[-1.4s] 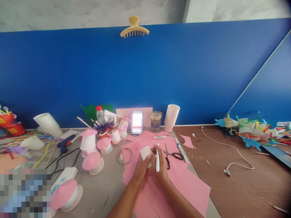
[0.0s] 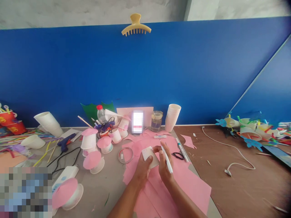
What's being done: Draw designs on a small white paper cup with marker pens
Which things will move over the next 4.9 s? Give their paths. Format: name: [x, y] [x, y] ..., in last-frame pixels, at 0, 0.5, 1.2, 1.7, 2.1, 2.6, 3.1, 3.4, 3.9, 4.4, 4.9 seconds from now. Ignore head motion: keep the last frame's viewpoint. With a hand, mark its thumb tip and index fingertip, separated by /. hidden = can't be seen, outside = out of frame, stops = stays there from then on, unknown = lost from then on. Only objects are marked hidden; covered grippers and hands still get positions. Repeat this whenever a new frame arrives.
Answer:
white marker pen with pink tip: [167, 159] [168, 159] [167, 158] [169, 153] [169, 153] [169, 152] [170, 152] [170, 153] [168, 155] stops
right hand: [162, 151]/[160, 143] [159, 151]/[155, 150] [157, 152]/[155, 150] [161, 148]/[159, 152] [160, 149]/[158, 150] [159, 149]/[158, 150] [162, 148]/[160, 150] [160, 149]/[159, 150] [158, 151]/[156, 152] stops

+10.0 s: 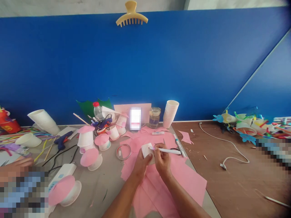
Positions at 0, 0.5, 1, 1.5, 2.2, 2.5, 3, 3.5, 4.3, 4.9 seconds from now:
white marker pen with pink tip: [165, 150] [167, 148] [169, 148] [167, 149] [168, 147] [169, 147] [167, 148] [170, 149] [164, 155] [163, 158]
right hand: [156, 148]/[155, 150] [159, 145]/[158, 147] [160, 144]/[159, 147] [158, 145]/[157, 147] [159, 143]/[159, 146] [159, 143]/[159, 146] [158, 143]/[158, 147] [164, 142]/[160, 139] [158, 147]/[155, 143] [156, 149]/[154, 144]

